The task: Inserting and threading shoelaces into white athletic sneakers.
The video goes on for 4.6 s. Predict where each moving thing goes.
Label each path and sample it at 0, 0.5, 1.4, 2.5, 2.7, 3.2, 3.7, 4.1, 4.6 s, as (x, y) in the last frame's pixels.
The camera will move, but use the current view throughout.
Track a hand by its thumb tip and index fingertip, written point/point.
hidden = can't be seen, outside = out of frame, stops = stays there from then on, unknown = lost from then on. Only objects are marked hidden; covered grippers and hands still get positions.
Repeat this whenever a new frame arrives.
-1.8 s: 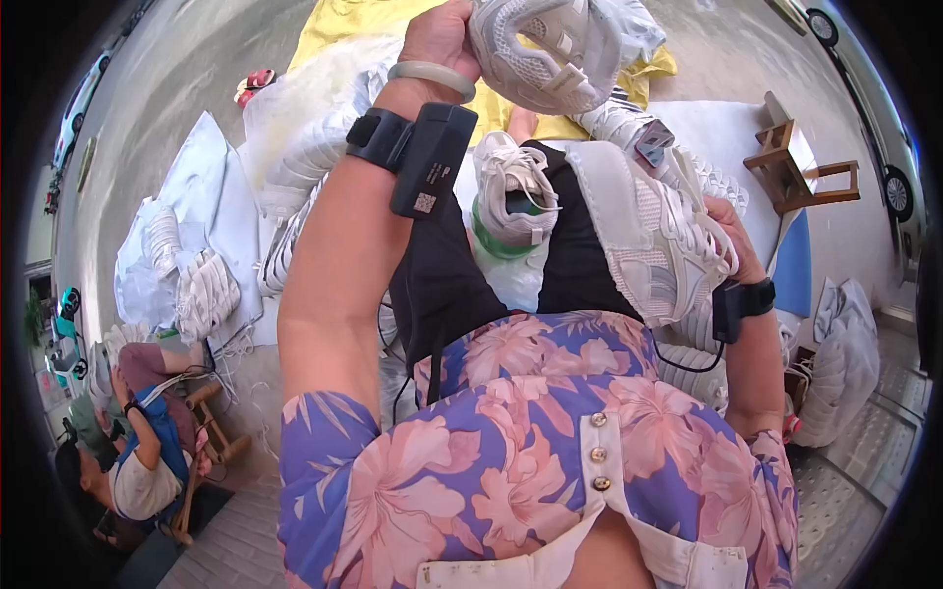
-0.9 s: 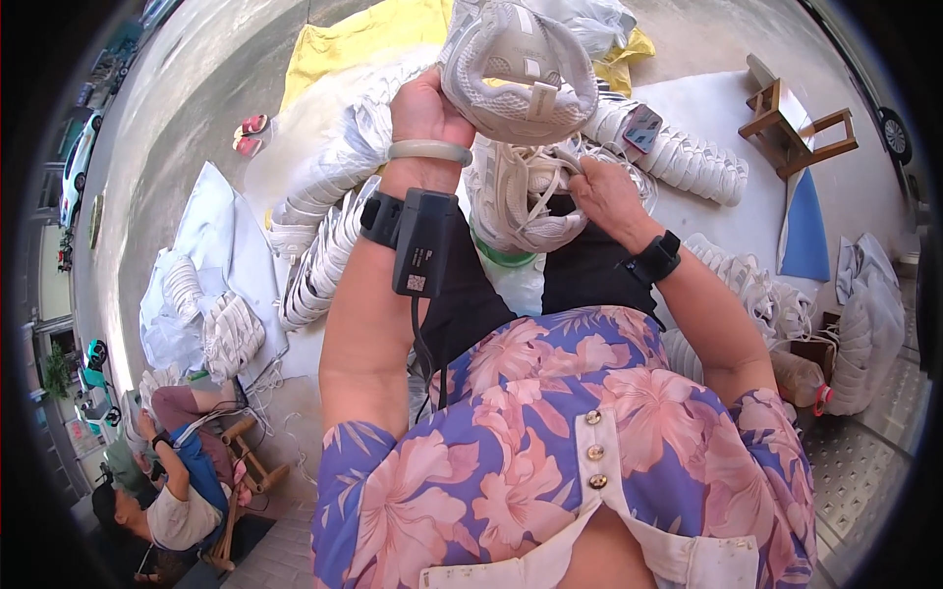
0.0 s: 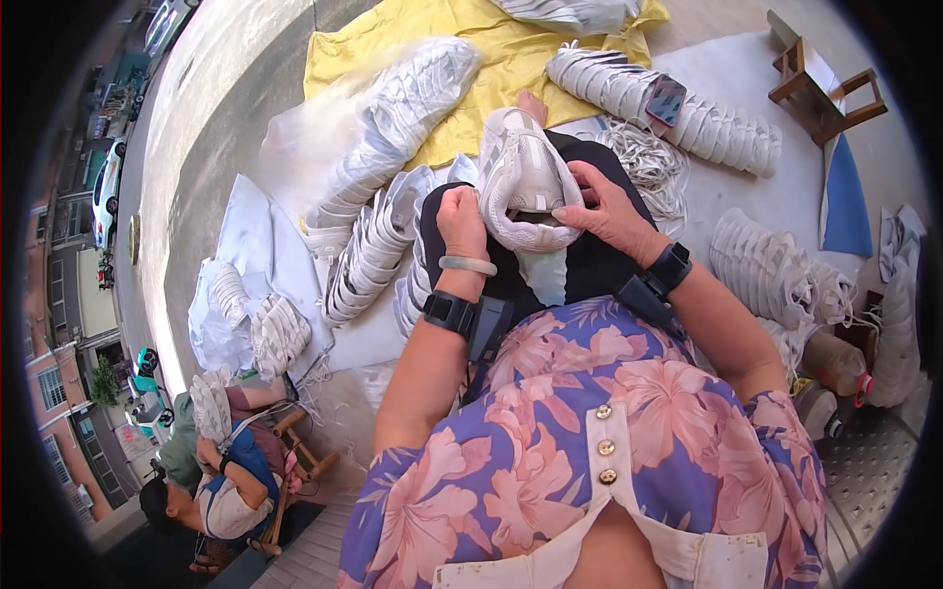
white mesh sneaker upper: (526, 177) (525, 180) (528, 183) (520, 196) stops
flat white shoelace: hidden hidden hidden (651, 182) (648, 173) (612, 236) (581, 262) (550, 237) (575, 196)
left hand: (467, 188)/(479, 188) (518, 208)/(502, 202) (544, 252)/(529, 178) (520, 263)/(530, 199) (530, 252)/(535, 190) (610, 278)/(621, 253) (464, 300)/(463, 309) (515, 232)/(500, 231) (527, 236)/(517, 227)
right hand: (560, 212)/(561, 174) (556, 226)/(558, 180) (656, 191)/(654, 192) (657, 185)/(657, 187) (653, 177)/(656, 179) (637, 224)/(646, 221) (786, 209)/(790, 216) (568, 217)/(578, 193) (560, 246)/(569, 205)

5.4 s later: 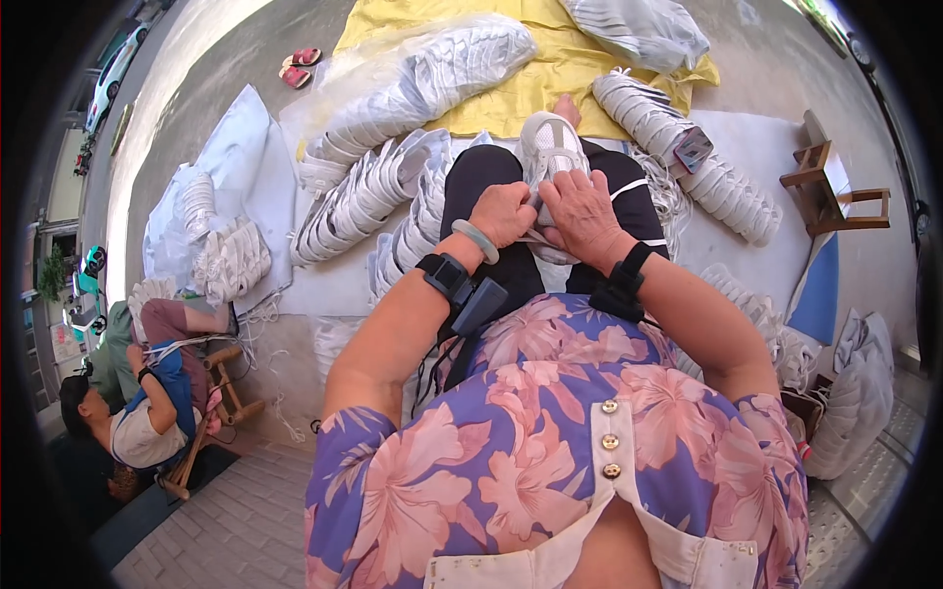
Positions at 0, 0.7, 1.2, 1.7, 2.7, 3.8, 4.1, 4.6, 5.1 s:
white mesh sneaker upper: (554, 171) (553, 174) (559, 176) (559, 176) (559, 176) (556, 187) stops
flat white shoelace: (619, 194) (570, 166) (585, 204) (600, 210) (577, 181) (554, 160) stops
left hand: (531, 208)/(525, 204) (532, 206)/(529, 207) (566, 210)/(563, 207) (514, 206)/(506, 217) (576, 188)/(572, 187) (548, 177)/(536, 158) stops
right hand: (551, 224)/(550, 199) (558, 225)/(564, 220) (582, 221)/(565, 221) (724, 219)/(726, 222) (580, 186)/(573, 171) (573, 163)/(577, 169) (573, 166)/(577, 170) (568, 169)/(573, 171) (575, 167)/(581, 165)

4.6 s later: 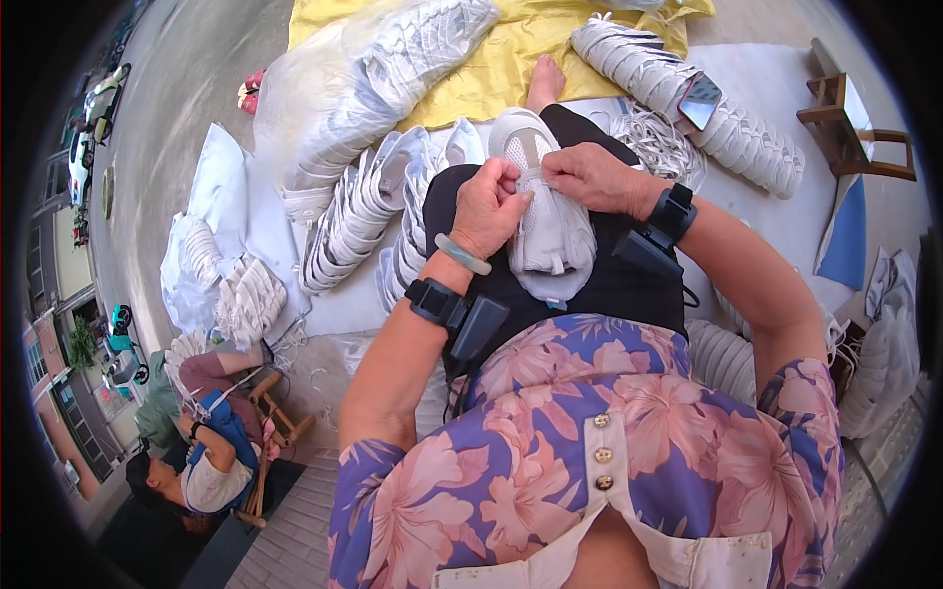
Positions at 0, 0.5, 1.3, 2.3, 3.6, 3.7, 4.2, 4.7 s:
flat white shoelace: (532, 175) (538, 173) (542, 174) (549, 168) (547, 169) (550, 167) (561, 170) (562, 173)
left hand: (528, 196)/(518, 179) (534, 192)/(521, 176) (537, 192)/(525, 175) (543, 183)/(531, 172) (542, 181)/(538, 169) (542, 176)/(535, 169) stops
right hand: (552, 182)/(559, 181) (561, 174)/(569, 170) (564, 181)/(566, 177) (565, 169)/(571, 170) (560, 166)/(564, 163) (563, 168)/(566, 162) (575, 177)/(582, 164) (572, 185)/(582, 165)

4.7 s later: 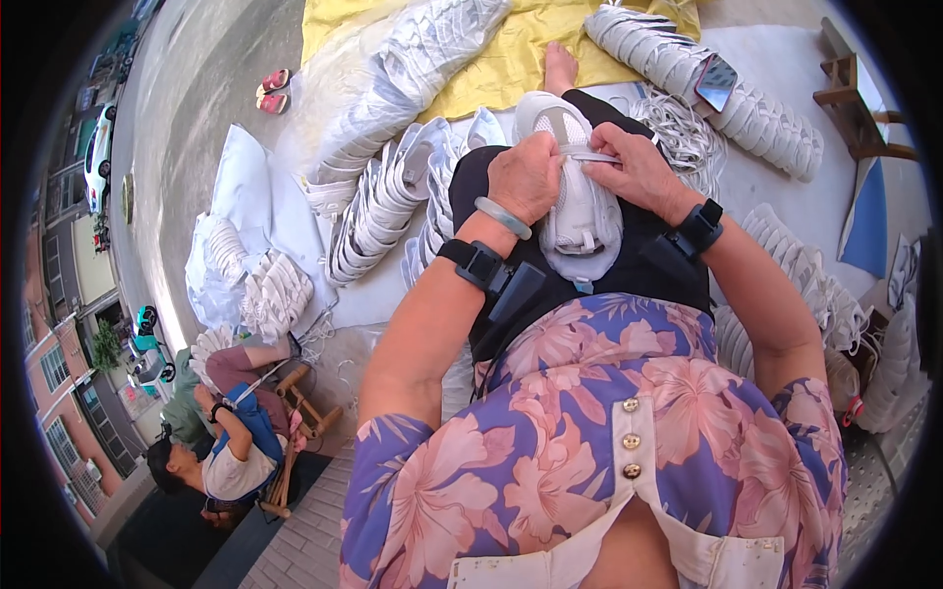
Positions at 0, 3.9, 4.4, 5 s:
flat white shoelace: (581, 155) (559, 161) (559, 160) (550, 162)
left hand: (557, 158)/(550, 157) (264, 258)/(266, 282) (559, 193)/(556, 202) (580, 199)/(571, 194)
right hand: (591, 167)/(600, 147) (821, 160)/(829, 186) (594, 150)/(597, 161) (598, 145)/(599, 147)

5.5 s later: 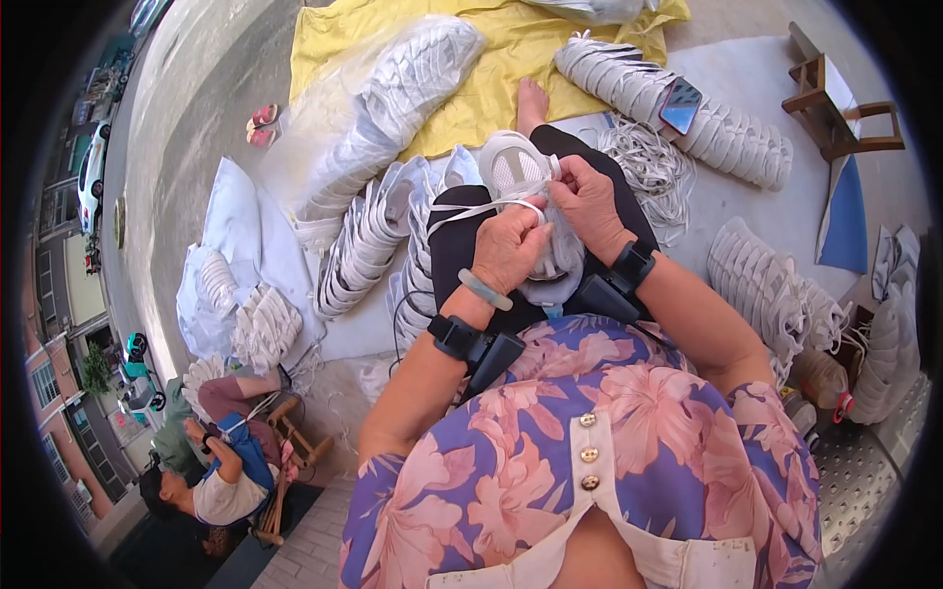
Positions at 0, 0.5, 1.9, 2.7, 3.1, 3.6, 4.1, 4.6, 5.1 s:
white mesh sneaker upper: (535, 211) (529, 216) stops
flat white shoelace: (516, 199) (511, 193) (494, 198) (492, 182) (503, 167) stops
left hand: (545, 228)/(536, 229) (503, 207)/(515, 222) (501, 202)/(501, 205) (494, 188)/(490, 192) (511, 183)/(501, 179) (522, 225)/(502, 183) (507, 209)/(494, 203) (508, 224)/(503, 204) (498, 207)/(504, 196)
right hand: (551, 183)/(553, 176) (548, 185)/(566, 177) (562, 207)/(560, 190) (532, 230)/(523, 192) (532, 224)/(522, 190) (538, 198)/(526, 183) (518, 202)/(518, 185) (521, 208)/(520, 186) (525, 196)/(524, 178)

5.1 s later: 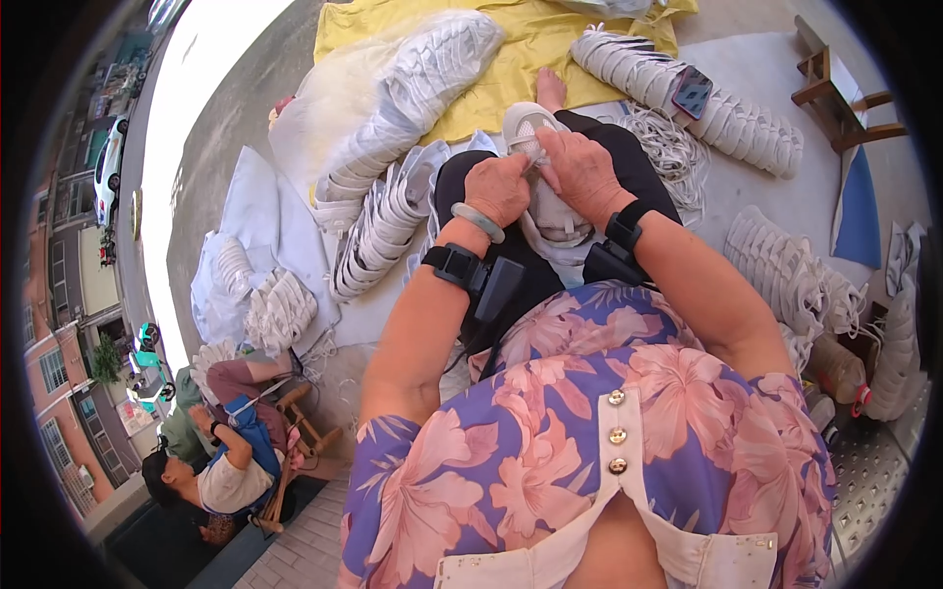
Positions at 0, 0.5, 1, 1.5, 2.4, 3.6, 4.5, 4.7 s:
flat white shoelace: (528, 138) (535, 142) (547, 162) (541, 157) (580, 195) (530, 177) (542, 176) (543, 169)
left hand: (519, 176)/(524, 166) (523, 173)/(539, 165) (530, 183)/(522, 180) (529, 175)/(523, 151) (515, 174)/(506, 168) (494, 151)/(492, 141) (538, 176)/(482, 126) (540, 174)/(491, 124)
right hand: (545, 164)/(544, 146) (545, 170)/(544, 165) (610, 223)/(613, 220) (545, 204)/(548, 212) (727, 277)/(738, 268) (560, 228)/(575, 223) (559, 193)/(568, 165) (563, 186)/(568, 166)

